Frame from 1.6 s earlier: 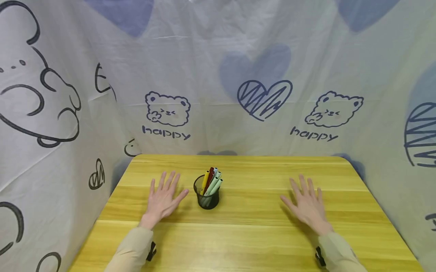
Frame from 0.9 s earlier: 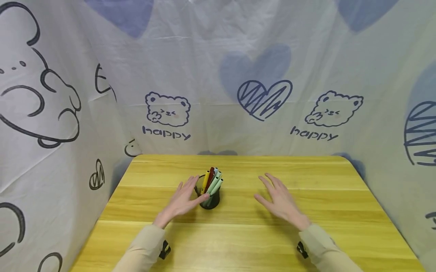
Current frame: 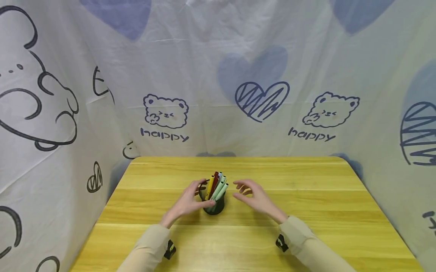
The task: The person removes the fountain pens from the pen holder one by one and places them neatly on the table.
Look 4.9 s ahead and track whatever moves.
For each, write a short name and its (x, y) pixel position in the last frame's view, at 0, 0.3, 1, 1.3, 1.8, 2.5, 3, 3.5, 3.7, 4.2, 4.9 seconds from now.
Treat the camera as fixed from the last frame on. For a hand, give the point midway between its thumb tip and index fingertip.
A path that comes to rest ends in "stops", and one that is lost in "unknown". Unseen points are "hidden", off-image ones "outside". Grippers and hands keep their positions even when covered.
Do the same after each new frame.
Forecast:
mint green fountain pen: (221, 193) (221, 193) (220, 194) (221, 193) (224, 190) (231, 187) (239, 186) (248, 187) (253, 189) (257, 199) (258, 209)
right hand: (231, 186) (225, 184) (222, 188) (223, 186) (227, 180) (235, 177) (245, 175) (252, 177) (253, 179) (256, 185) (256, 193)

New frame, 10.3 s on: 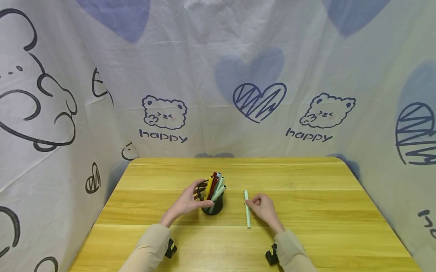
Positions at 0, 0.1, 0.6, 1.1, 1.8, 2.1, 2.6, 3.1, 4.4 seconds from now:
mint green fountain pen: (219, 193) (219, 193) (219, 193) (219, 193) (219, 193) (219, 194) (218, 194) (219, 193) (227, 186)
right hand: (245, 200) (246, 200) (248, 199) (235, 190) (221, 186) (219, 187) (218, 188) (218, 187) (233, 178)

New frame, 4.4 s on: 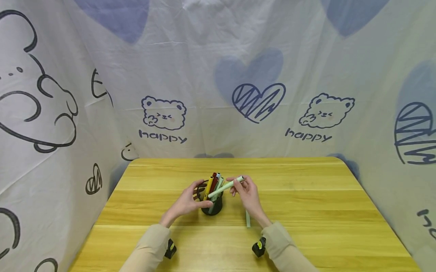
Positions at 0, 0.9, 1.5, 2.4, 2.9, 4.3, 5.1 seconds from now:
mint green fountain pen: (226, 187) (239, 186) (249, 190) (263, 199) (263, 203) (258, 209) (255, 210)
right hand: (232, 178) (242, 179) (250, 183) (259, 186) (259, 189) (253, 199) (251, 199)

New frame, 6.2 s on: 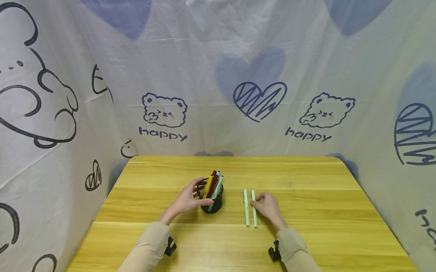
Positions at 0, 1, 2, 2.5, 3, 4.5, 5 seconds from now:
right hand: (251, 198) (250, 198) (251, 197) (237, 185) (221, 175) (219, 184) (223, 181)

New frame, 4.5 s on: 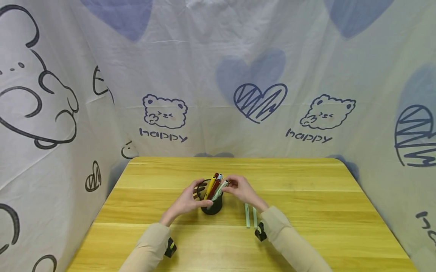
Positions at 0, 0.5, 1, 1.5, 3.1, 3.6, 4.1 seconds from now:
mint green fountain pen: (219, 190) (222, 189) (227, 187) (233, 186) (266, 207) (267, 212) (264, 214)
right hand: (219, 185) (223, 182) (230, 179) (236, 179) (262, 191) (260, 197) (259, 199)

